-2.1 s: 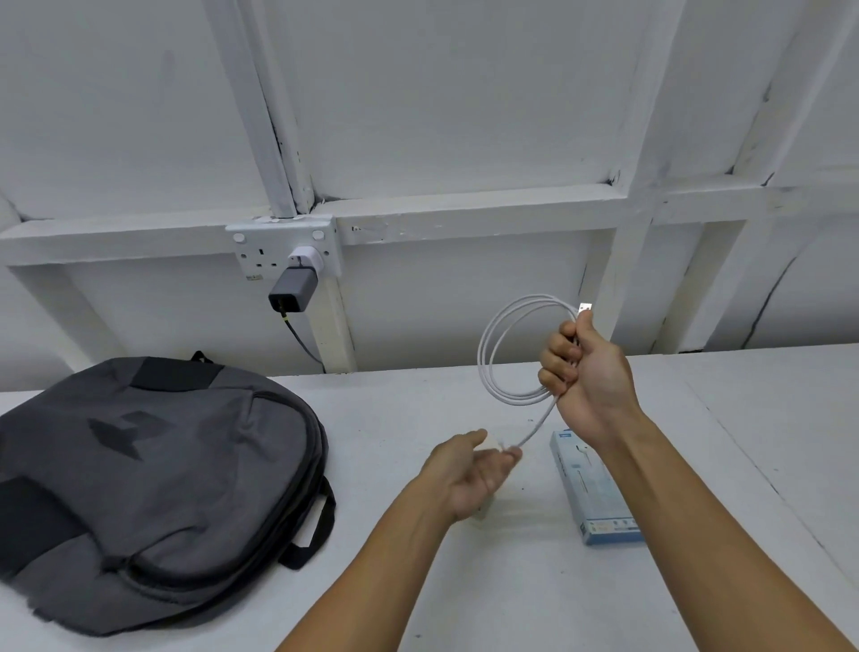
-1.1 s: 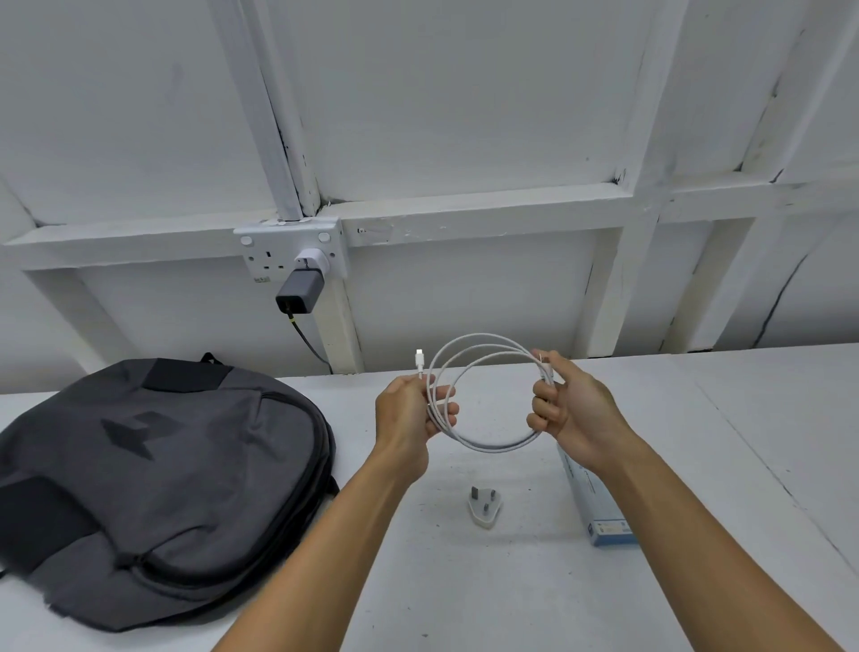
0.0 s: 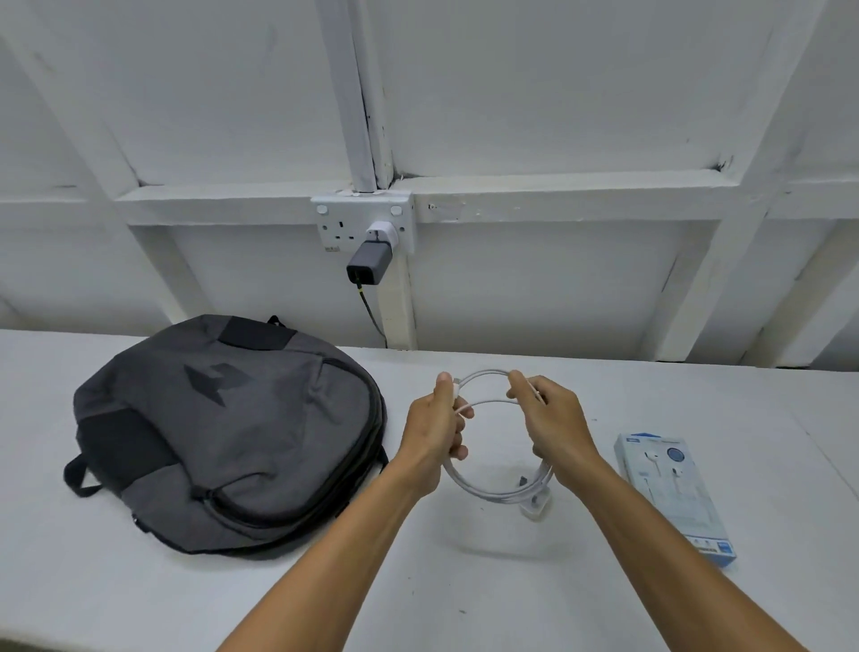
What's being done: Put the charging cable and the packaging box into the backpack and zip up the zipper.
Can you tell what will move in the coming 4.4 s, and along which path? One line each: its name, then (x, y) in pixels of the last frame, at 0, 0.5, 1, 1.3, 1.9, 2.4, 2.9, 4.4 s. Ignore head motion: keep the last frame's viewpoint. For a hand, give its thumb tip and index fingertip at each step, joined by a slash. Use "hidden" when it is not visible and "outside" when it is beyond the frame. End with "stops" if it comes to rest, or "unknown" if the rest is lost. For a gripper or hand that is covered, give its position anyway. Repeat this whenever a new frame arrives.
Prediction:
white coiled charging cable: (498, 437) (458, 437) (462, 430) (459, 437) (388, 446) (303, 440) (254, 430) (279, 437)
left hand: (443, 375)/(469, 413) (402, 385)/(431, 407) (365, 399)/(360, 404) (347, 483)/(334, 429) (240, 378)/(248, 357) (231, 364)/(237, 355) (225, 354)/(224, 356) (251, 364)/(246, 366)
right hand: (514, 369)/(508, 397) (477, 361)/(464, 386) (483, 354)/(471, 375) (481, 368)/(467, 385) (418, 387)/(406, 402) (351, 402)/(342, 413) (304, 396)/(305, 407) (521, 512)/(529, 475)

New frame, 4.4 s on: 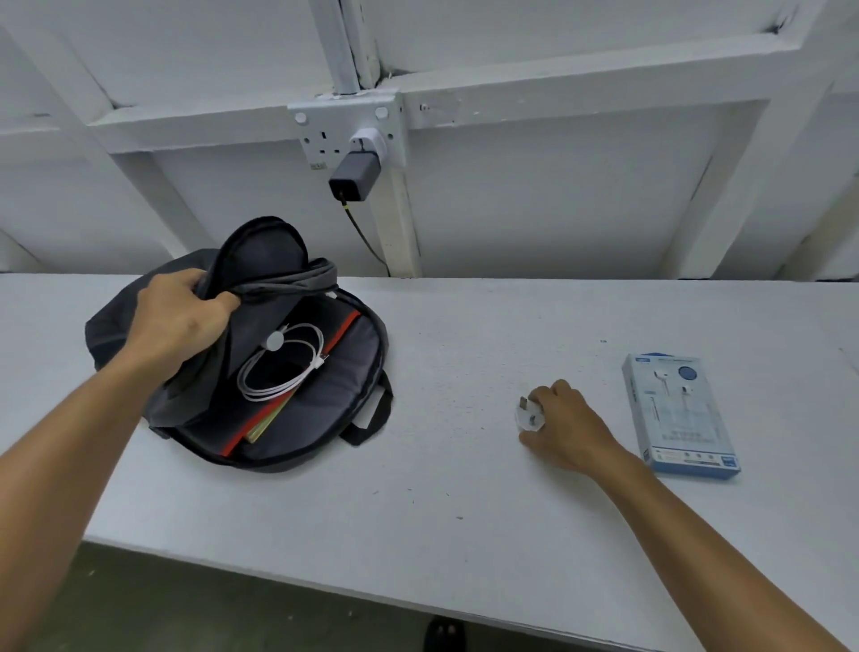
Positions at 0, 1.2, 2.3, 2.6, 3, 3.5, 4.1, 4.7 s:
dark gray backpack: (242, 360) (216, 347) (240, 356) (234, 353) (227, 347) (217, 344) (230, 346) (226, 368)
light blue packaging box: (678, 414) hidden (674, 409) (579, 362) (314, 323) hidden hidden hidden
left hand: (235, 289)/(231, 292) (194, 265)/(197, 271) (213, 304)/(208, 302) (230, 290)/(229, 296) (205, 274)/(206, 281) (203, 270)/(206, 276) (312, 367)/(321, 323) (229, 433)/(233, 408)
right hand: (520, 431)/(530, 396) (224, 393)/(221, 374) (636, 421)/(686, 395) (555, 387)/(584, 356) (319, 356)/(331, 314) (284, 332)/(304, 317) (351, 289)/(346, 305) (351, 340)/(359, 337)

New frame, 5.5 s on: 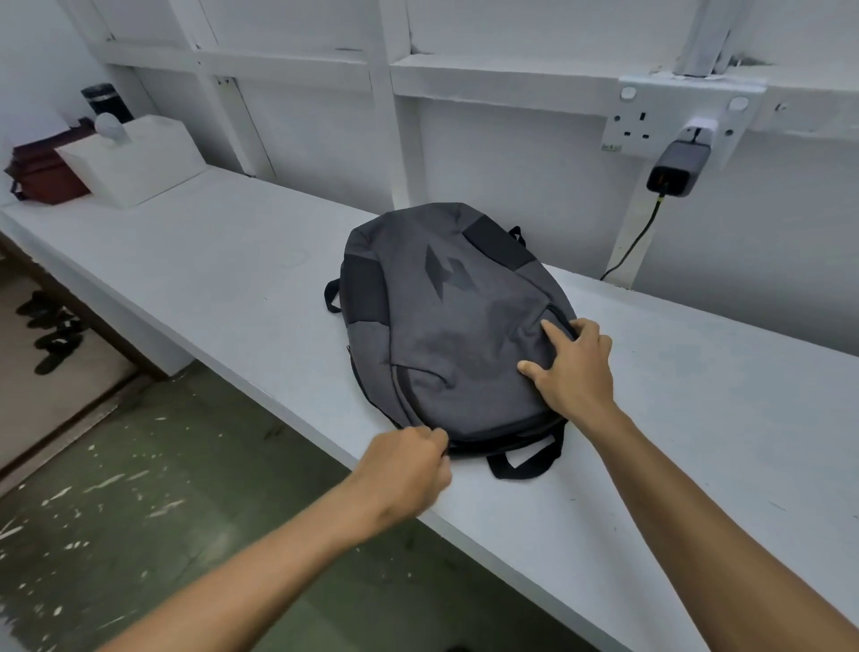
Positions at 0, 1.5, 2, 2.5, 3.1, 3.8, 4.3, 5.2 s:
left hand: (444, 447)/(429, 457) (566, 401)/(535, 382) (548, 395)/(550, 393) (352, 352)/(355, 365) (340, 357)/(346, 364) (358, 410)/(351, 422) (504, 466)/(489, 486) (499, 445)/(499, 454)
right hand: (522, 359)/(550, 321) (591, 377)/(594, 383) (569, 298)/(570, 298) (499, 369)/(506, 354) (462, 422)/(459, 398) (463, 415)/(460, 398) (460, 411)/(457, 400) (532, 450)/(540, 445)

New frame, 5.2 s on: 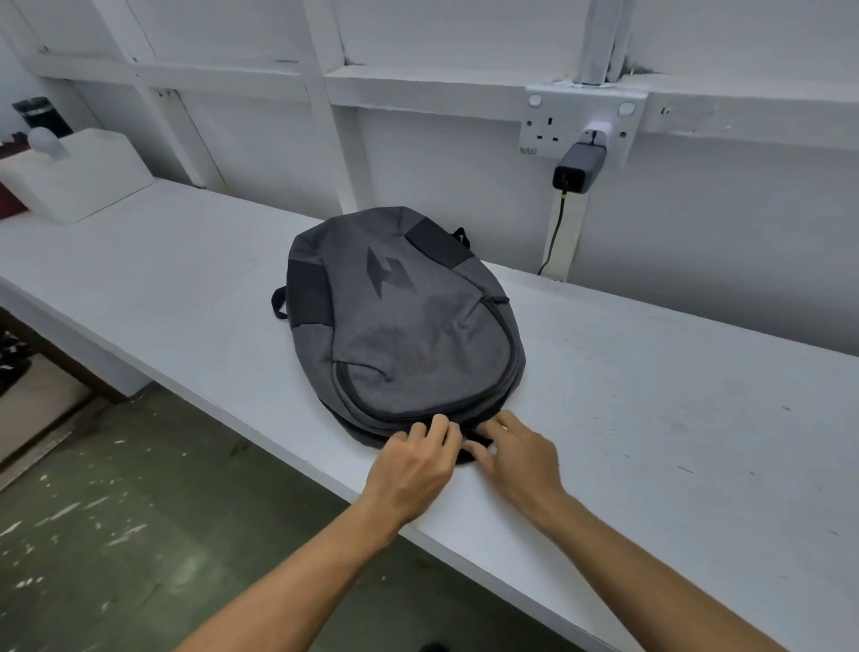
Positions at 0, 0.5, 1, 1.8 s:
dark gray backpack: (403, 325) (397, 327) (386, 328) (348, 320)
left hand: (431, 432)/(435, 442) (409, 434)/(412, 457) (484, 410)/(458, 400) (347, 435)/(347, 428)
right hand: (467, 436)/(476, 431) (529, 383)/(533, 389) (509, 365)/(516, 371) (470, 325)/(480, 331)

